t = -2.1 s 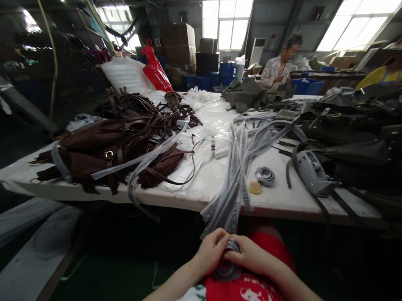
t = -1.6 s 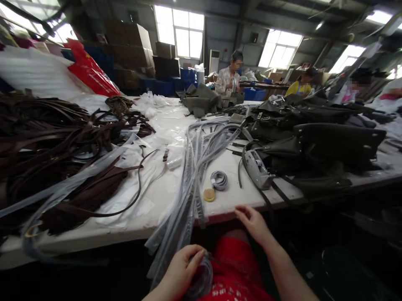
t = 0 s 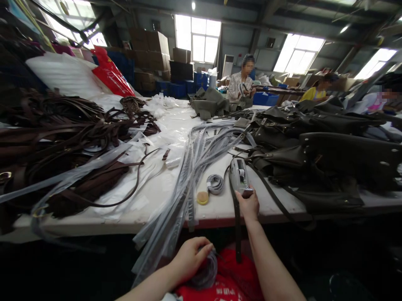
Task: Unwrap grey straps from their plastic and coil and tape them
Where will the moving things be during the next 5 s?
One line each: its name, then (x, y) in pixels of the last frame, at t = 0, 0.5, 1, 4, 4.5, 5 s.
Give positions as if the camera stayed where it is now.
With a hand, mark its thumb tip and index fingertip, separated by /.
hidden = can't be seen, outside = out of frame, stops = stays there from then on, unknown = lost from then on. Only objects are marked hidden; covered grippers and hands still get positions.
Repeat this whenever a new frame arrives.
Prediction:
coiled grey strap in plastic: (205, 268) (199, 271) (196, 267) hidden hidden (204, 259)
white paper strip: hidden hidden hidden hidden (264, 185) (254, 217)
left hand: (213, 245)/(212, 254) (207, 246)/(207, 253) (200, 242)/(201, 252) unknown
right hand: (238, 191)/(248, 186) (238, 202)/(250, 191) (197, 258)/(196, 260) (285, 184)/(284, 184) (265, 196)/(263, 196) (248, 217)/(255, 208)

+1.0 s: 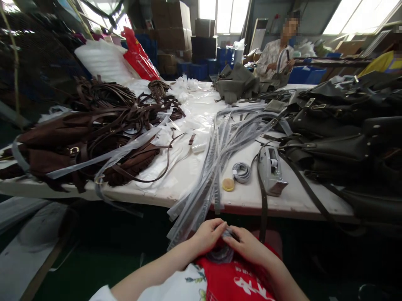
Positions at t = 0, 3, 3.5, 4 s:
coiled grey strap in plastic: (222, 246) hidden hidden (230, 240)
white paper strip: hidden hidden (296, 178) (283, 210)
right hand: (223, 238)/(221, 239) (324, 180)/(322, 180) (297, 190)/(294, 190) (276, 209)/(285, 202)

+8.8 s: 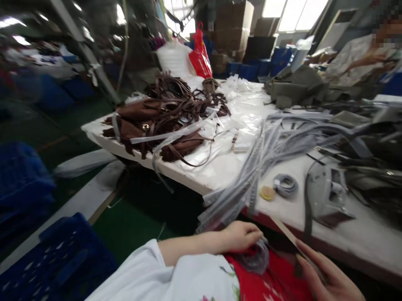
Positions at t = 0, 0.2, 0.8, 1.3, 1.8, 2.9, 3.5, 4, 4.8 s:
coiled grey strap in plastic: (255, 255) (253, 254) (256, 257) (257, 262) (262, 267) (255, 258) (257, 259) (259, 256) (262, 236)
white paper strip: hidden (282, 236) (271, 263) (264, 248) (274, 247) (255, 240) (266, 251) (264, 247) (265, 231)
left hand: (262, 237)/(264, 241) (260, 232)/(262, 239) (266, 236)/(267, 242) (263, 240)/(266, 246) (275, 254)/(274, 257) (271, 255)/(262, 248) (266, 251)/(264, 247) (267, 250)/(262, 244) (270, 235)/(264, 228)

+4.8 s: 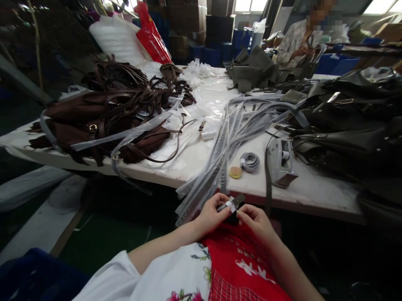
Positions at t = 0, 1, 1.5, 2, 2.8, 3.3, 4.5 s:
coiled grey strap in plastic: (229, 211) (224, 202) (225, 221) (226, 229) (229, 232) (233, 231) (246, 235)
white paper strip: (231, 206) (227, 205) (225, 217) (228, 221) (234, 226) (242, 229) (250, 221)
left hand: (234, 208)/(230, 203) (230, 208)/(230, 207) (223, 198)/(226, 206) (226, 208)/(227, 207) (230, 218)/(230, 210) (238, 217)/(233, 219) (253, 225)/(247, 223)
right hand: (237, 211)/(240, 220) (227, 209)/(226, 214) (229, 226)/(226, 219) (224, 224)/(223, 218) (229, 231)/(229, 231) (241, 241)/(240, 224) (255, 235)/(260, 220)

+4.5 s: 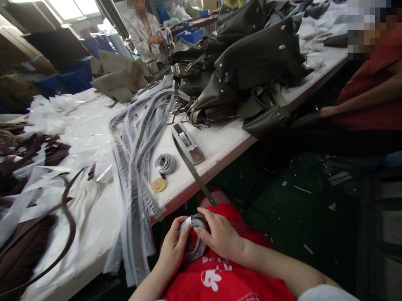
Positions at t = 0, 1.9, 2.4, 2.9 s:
coiled grey strap in plastic: (193, 238) (161, 162) (162, 157) (162, 157)
white paper strip: (188, 222) (159, 153) stops
left hand: (190, 225)/(191, 223) (164, 161)/(155, 152) unknown

